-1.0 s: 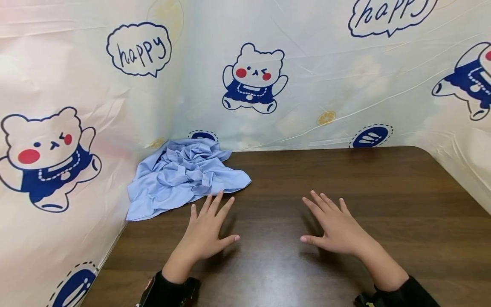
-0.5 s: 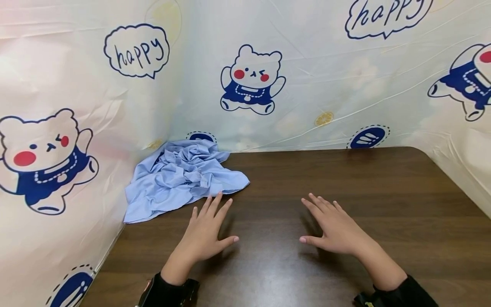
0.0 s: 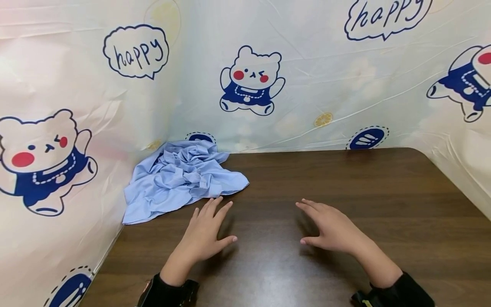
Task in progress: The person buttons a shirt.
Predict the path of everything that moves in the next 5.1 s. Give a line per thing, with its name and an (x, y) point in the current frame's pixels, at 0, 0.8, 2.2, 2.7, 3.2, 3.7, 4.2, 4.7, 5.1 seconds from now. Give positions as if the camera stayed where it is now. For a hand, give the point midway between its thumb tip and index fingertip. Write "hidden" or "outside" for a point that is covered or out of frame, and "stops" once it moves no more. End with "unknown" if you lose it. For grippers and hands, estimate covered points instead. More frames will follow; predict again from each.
light blue short-sleeved shirt: (182, 179) (182, 179) (185, 176) (186, 176) (189, 177) (195, 182) (205, 189) (216, 193) (226, 195)
left hand: (226, 220) (210, 214) (166, 174) (172, 182) (175, 187) (181, 195) (194, 204) (209, 211) (224, 216)
right hand: (292, 222) (271, 224) (197, 176) (196, 189) (201, 192) (209, 199) (223, 208) (239, 216) (253, 220)

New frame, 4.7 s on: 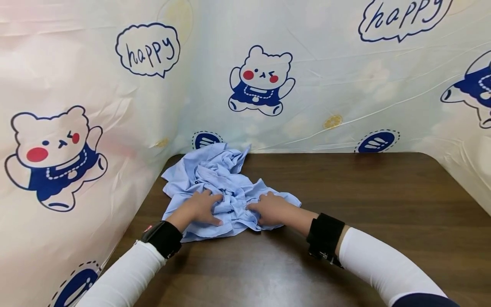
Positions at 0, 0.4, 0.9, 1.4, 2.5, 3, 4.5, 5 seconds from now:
light blue short-sleeved shirt: (223, 193) (234, 195) (250, 198) (269, 200) (282, 199) (286, 208) (291, 215) (292, 213)
left hand: (215, 210) (230, 216) (251, 223) (271, 224) (289, 221) (269, 208) (214, 197) (211, 192)
right hand: (245, 216) (259, 221) (279, 227) (299, 232) (305, 235) (313, 216) unknown

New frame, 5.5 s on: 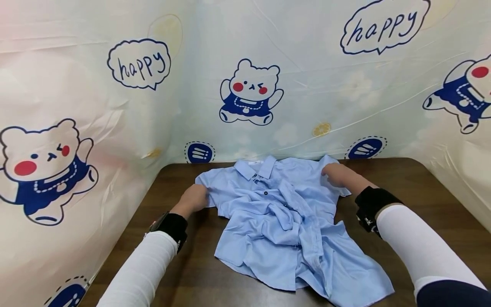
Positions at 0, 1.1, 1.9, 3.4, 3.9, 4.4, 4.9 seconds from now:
light blue short-sleeved shirt: (285, 225) (290, 223) (289, 223) (282, 224) (283, 228) (281, 235) (279, 235)
left hand: (198, 202) (200, 188) (201, 190) (225, 207) (233, 245) (226, 248) (225, 217)
right hand: (321, 181) (339, 186) (335, 183) (319, 199) (316, 231) (319, 234) (311, 214)

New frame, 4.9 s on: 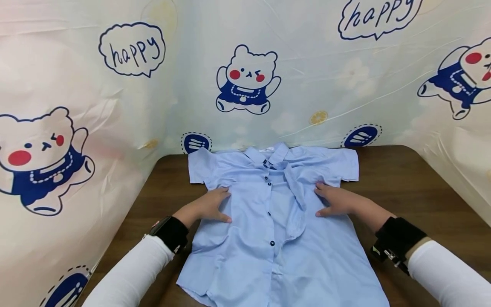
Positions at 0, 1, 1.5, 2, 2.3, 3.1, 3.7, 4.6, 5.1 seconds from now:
light blue short-sleeved shirt: (277, 223) (276, 222) (275, 222) (276, 223) (276, 222) (276, 222) (276, 215) (276, 187) (276, 192)
left hand: (224, 207) (226, 204) (226, 205) (226, 210) (220, 208) (212, 211) (210, 201) (204, 168) (204, 203)
right hand: (308, 202) (305, 205) (282, 202) (271, 210) (305, 202) (320, 207) (322, 199) (330, 162) (335, 197)

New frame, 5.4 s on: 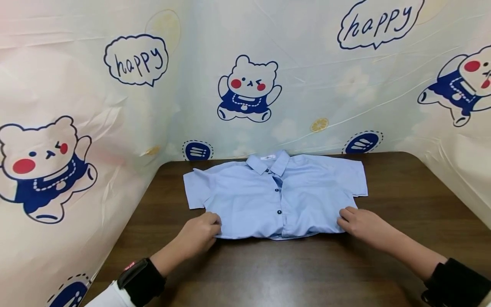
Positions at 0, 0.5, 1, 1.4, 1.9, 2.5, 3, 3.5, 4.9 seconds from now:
light blue short-sleeved shirt: (278, 200) (276, 206) (278, 209) (277, 209) (278, 208) (278, 209) stops
left hand: (207, 234) (206, 251) (210, 236) (195, 194) (197, 199) (213, 191) (245, 198) (244, 198) (262, 178)
right hand: (336, 223) (336, 241) (332, 230) (339, 181) (335, 186) (321, 180) (298, 184) (299, 185) (268, 180)

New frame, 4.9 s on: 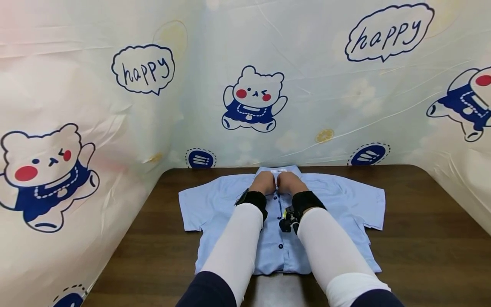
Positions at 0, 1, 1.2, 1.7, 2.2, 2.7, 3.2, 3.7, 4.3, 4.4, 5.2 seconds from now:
right hand: (272, 189) (273, 180) (272, 179) (272, 181) (271, 179) (271, 171) (272, 175) (274, 185) (269, 189) (271, 187) (271, 184)

